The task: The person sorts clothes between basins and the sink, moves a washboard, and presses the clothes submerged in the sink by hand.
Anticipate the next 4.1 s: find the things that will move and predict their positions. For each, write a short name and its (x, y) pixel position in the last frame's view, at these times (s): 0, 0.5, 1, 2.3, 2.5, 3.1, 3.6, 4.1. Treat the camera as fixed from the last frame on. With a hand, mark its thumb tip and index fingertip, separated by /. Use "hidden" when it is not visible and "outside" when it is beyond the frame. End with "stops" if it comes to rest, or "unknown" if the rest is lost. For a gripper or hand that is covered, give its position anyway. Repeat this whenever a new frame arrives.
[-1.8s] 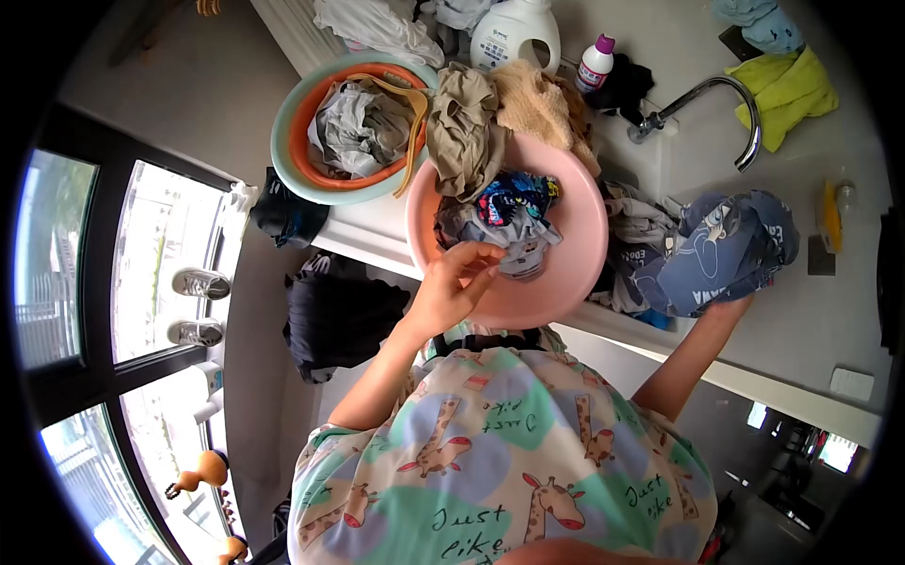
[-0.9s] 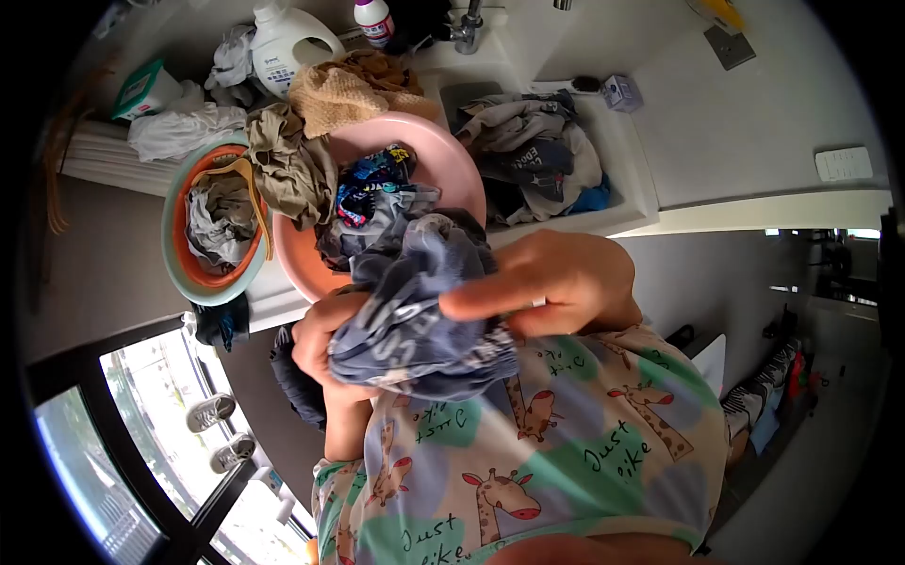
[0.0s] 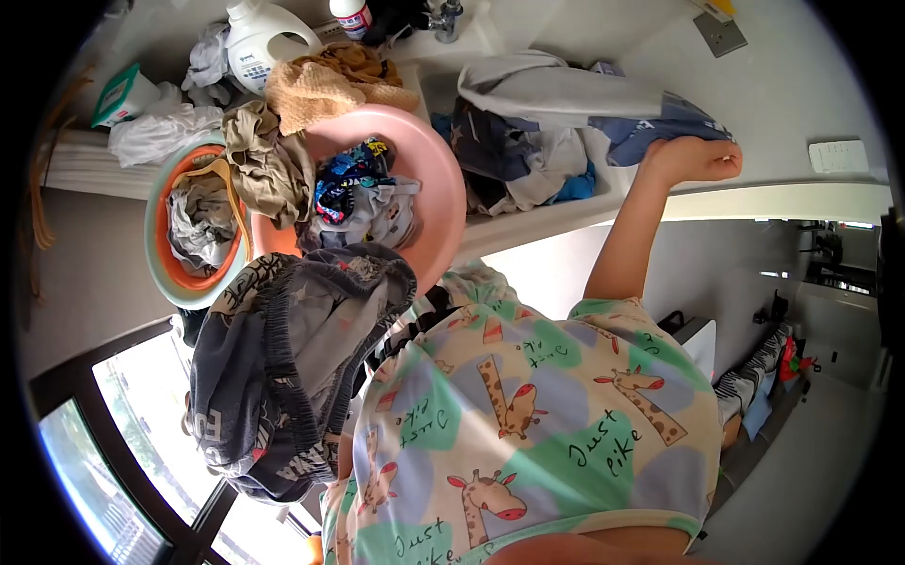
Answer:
blue-gray printed shorts: (290, 370) (294, 360) (292, 308) (475, 115) stops
gray and navy garment: (594, 102) (542, 98) (549, 79) hidden hidden hidden hidden hidden
crumpled light gray garment: (201, 223) (201, 223) (201, 223) (171, 229) (180, 240) stops
wooden hanger: (222, 167) (222, 167) (222, 167) (222, 167) (219, 169) (186, 194) (159, 214) (333, 103)
left hand: (367, 366)/(322, 313) (364, 369)/(321, 316) (367, 327)/(313, 262) (159, 250)/(150, 234) (223, 214)/(219, 212) (184, 252)/(176, 244) (199, 247)/(169, 240) (308, 192)/(283, 163)
right hand: (722, 134)/(714, 128) (532, 121)/(557, 107) (567, 116)/(595, 64) (343, 147)/(339, 116) (328, 174)/(321, 145) (318, 214)/(306, 193) (308, 212)/(300, 195) (293, 156)/(283, 135)

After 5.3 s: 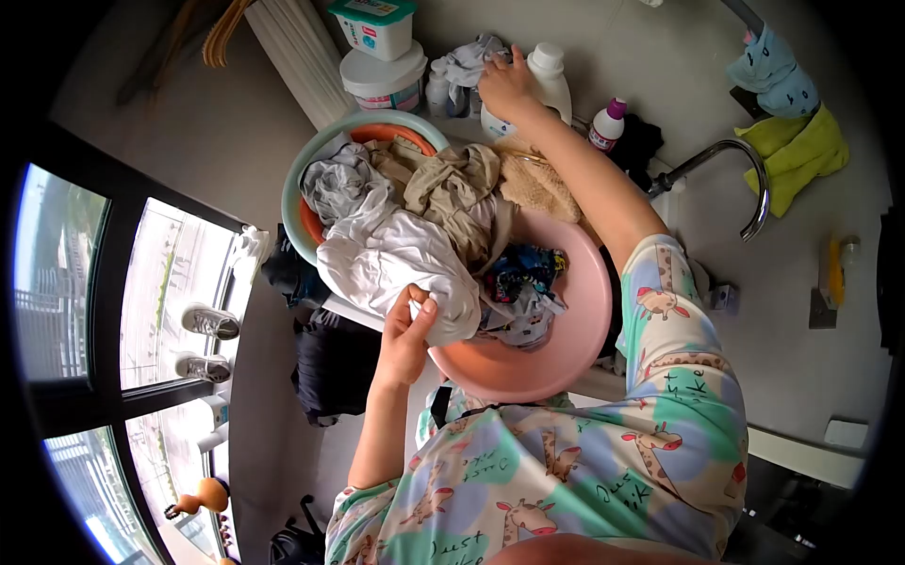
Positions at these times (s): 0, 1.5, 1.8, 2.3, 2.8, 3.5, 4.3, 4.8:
white shirt: (399, 268) (547, 337) (733, 370) (731, 411) (702, 426) (661, 435) (716, 330) (669, 354)
small gray-blue garment: (470, 64) (489, 349) (489, 349) (489, 349) (489, 349) (489, 349) (479, 307) (491, 328)
khaki garment: (458, 198) (458, 198) (458, 198) (458, 198) (458, 198) (458, 198) (458, 198) (452, 215)
left hand: (428, 298)/(429, 305) (143, 160)/(90, 116) (664, 266)/(664, 85) (638, 249)/(684, 269) (553, 245)/(597, 228) (256, 153)/(283, 139) (460, 285)/(468, 254) (514, 369)/(528, 357)
right hand: (493, 86)/(492, 78) (805, 159)/(772, 113) (877, 274)/(876, 228) (819, 295)/(819, 267) (737, 301)/(719, 282) (850, 310)/(852, 285) (765, 311)/(775, 291) (471, 222)/(475, 202)

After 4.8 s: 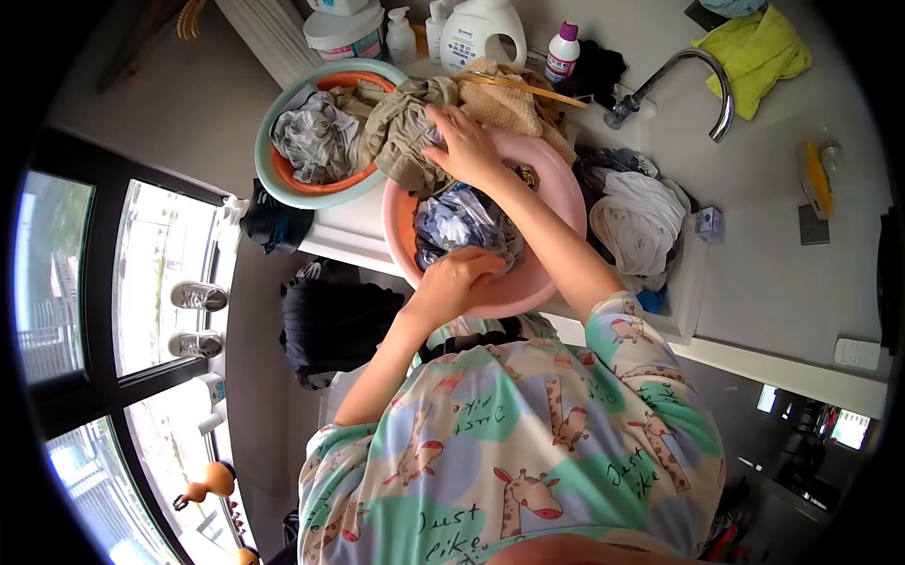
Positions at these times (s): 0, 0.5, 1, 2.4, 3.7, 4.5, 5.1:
small gray-blue garment: (452, 223) (447, 243) (447, 243) hidden hidden hidden hidden
khaki garment: (410, 130) (408, 136) (389, 128) (339, 133) (348, 122) hidden hidden
pink plastic basin: (485, 226) (485, 226) (485, 226) (485, 226) (485, 223) (326, 114) (327, 116)
left hand: (487, 279)/(501, 264) (399, 167)/(368, 135) (257, 29)/(287, 22) (449, 232)/(463, 190) (346, 145)/(307, 125) (231, 207)/(219, 192) (426, 190)/(399, 161)
right hand: (432, 139)/(434, 121) (447, 76)/(432, 77) (540, 52)/(527, 24) (502, 207)/(496, 178) (564, 251)/(573, 220) (383, 128)/(402, 109) (544, 102)/(552, 95)

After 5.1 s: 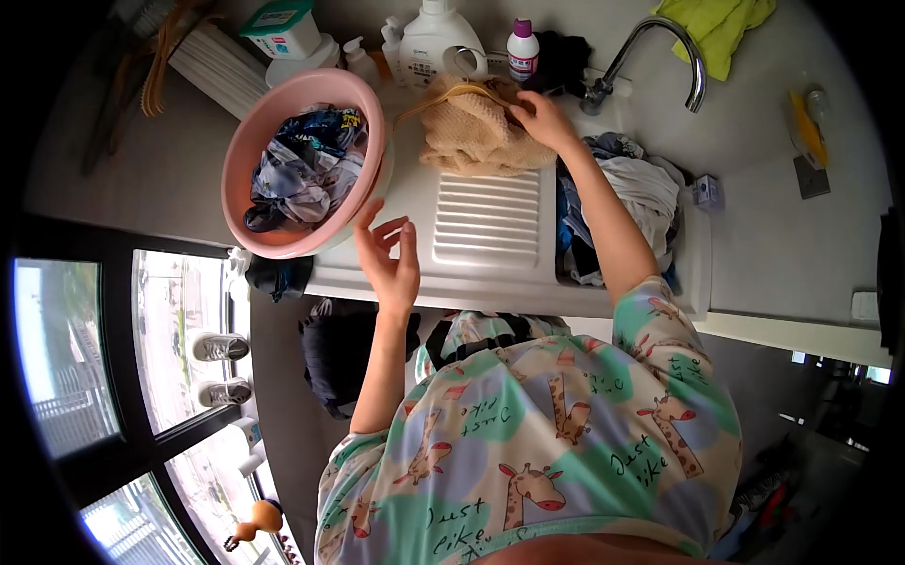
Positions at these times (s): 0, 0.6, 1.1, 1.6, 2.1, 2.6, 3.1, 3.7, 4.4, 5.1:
wooden hanger: (470, 89) (481, 175) (375, 123) (210, 49) outside outside outside hidden hidden hidden
beige knitted towel: (481, 130) (481, 130) (481, 130) (481, 130) (481, 130) (482, 126) (476, 161) (181, 169) (306, 160) (306, 160)
left hand: (405, 225)/(373, 202) (499, 246)/(468, 210) (382, 165)/(364, 152) (237, 137)/(214, 112) (366, 227)/(349, 204) (452, 132)/(418, 122) (474, 177)/(441, 146) (162, 168)/(123, 152) (381, 290)/(376, 281) (413, 301)/(393, 270)
right hand: (512, 106)/(519, 96) (505, 240)/(501, 240) (558, 108)/(591, 55) (322, 93)/(303, 99) (220, 39)/(228, 39) (500, 110)/(523, 92) (490, 177)/(511, 132) (219, 121)/(205, 27) (499, 268)/(499, 241) (498, 289)/(496, 244)

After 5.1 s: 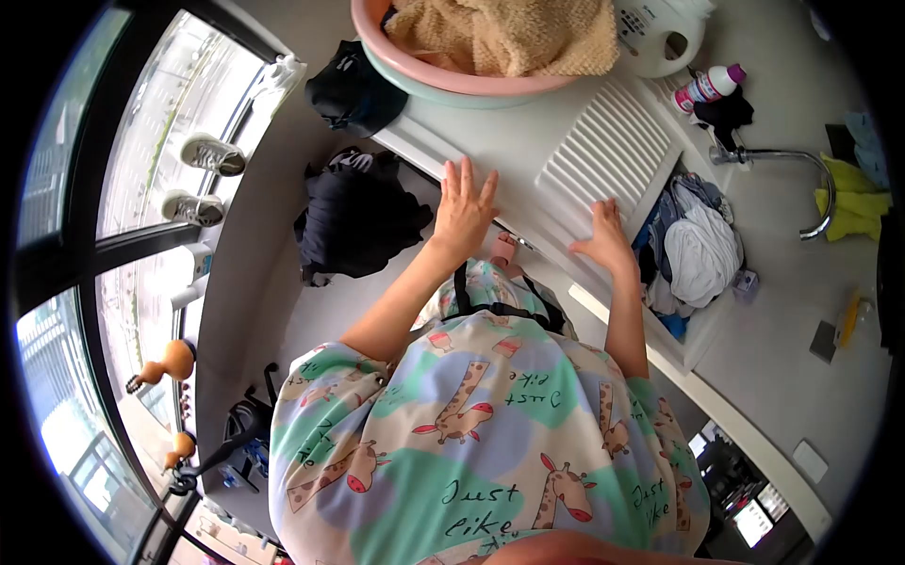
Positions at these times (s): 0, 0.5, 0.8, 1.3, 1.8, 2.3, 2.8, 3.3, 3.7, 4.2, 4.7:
blue-gray printed shorts: (687, 198) (687, 198) (687, 198) (687, 198) (687, 198) (687, 198) (687, 198) (696, 222) (678, 232) (662, 212) (667, 207)
white shirt: (701, 254) (701, 254) (701, 254) (701, 254) (688, 261) (678, 260) (672, 251) (701, 275) (701, 275) (701, 275) (698, 282)
left hand: (493, 212)/(495, 170) (491, 209)/(500, 163) (518, 195)/(529, 165) (579, 253)/(570, 251) (682, 283)/(713, 242) (656, 281)/(685, 229) (640, 257)/(669, 224) (714, 226)/(710, 207) (671, 250)/(675, 231) (664, 239)/(668, 208) (666, 260)/(677, 221)
right hand: (571, 248)/(594, 208) (572, 248)/(593, 211) (582, 275)/(590, 245) (650, 285)/(650, 278) (676, 264)/(703, 245) (656, 265)/(688, 236) (649, 258)/(679, 238) (709, 247)/(719, 248) (679, 259)/(688, 256) (679, 239)/(685, 225) (670, 247)/(687, 231)

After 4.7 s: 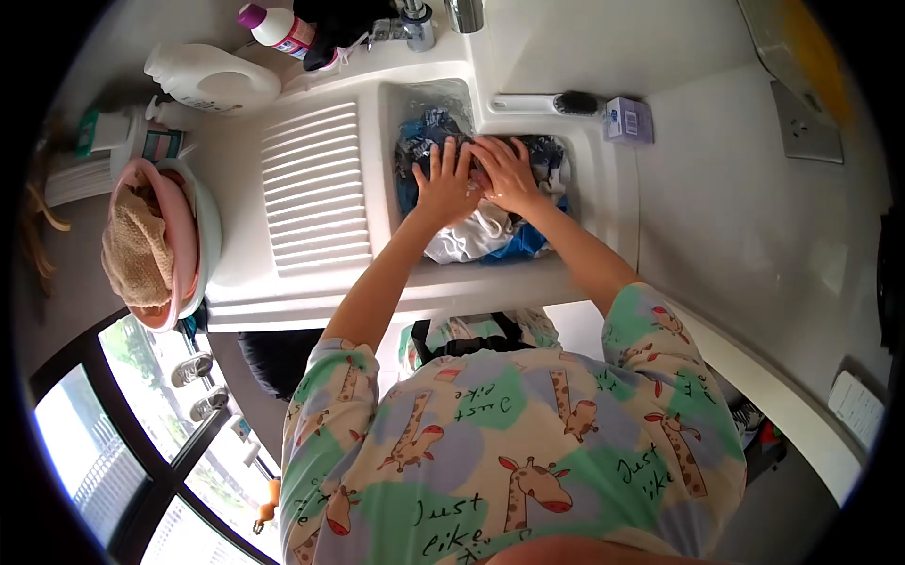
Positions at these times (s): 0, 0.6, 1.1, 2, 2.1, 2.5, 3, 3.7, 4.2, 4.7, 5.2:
blue-gray printed shorts: (445, 138) (437, 142) (437, 142) (421, 140) (423, 143) (439, 135) stops
white shirt: (470, 229) (484, 217) (480, 234) (454, 210) (452, 208) (466, 231) (482, 215) (486, 204) (474, 193) (469, 199) (461, 197)
left hand: (485, 196)/(462, 143) (487, 216)/(492, 169) (493, 234)/(484, 168) (447, 215)/(434, 166) (442, 216)/(433, 175) (464, 230)/(454, 158) (484, 224)/(513, 167) (478, 254)/(471, 181) (453, 217)/(461, 175) (458, 251)/(456, 206) (453, 261)/(448, 246)
right hand: (476, 179)/(472, 147) (489, 204)/(499, 161) (496, 199)/(504, 162) (420, 133)/(420, 122) (425, 134)/(424, 126) (471, 185)/(471, 151) (494, 227)/(508, 168) (491, 239)/(507, 168) (482, 219)/(500, 169) (481, 242)/(494, 189) (475, 243)/(479, 227)

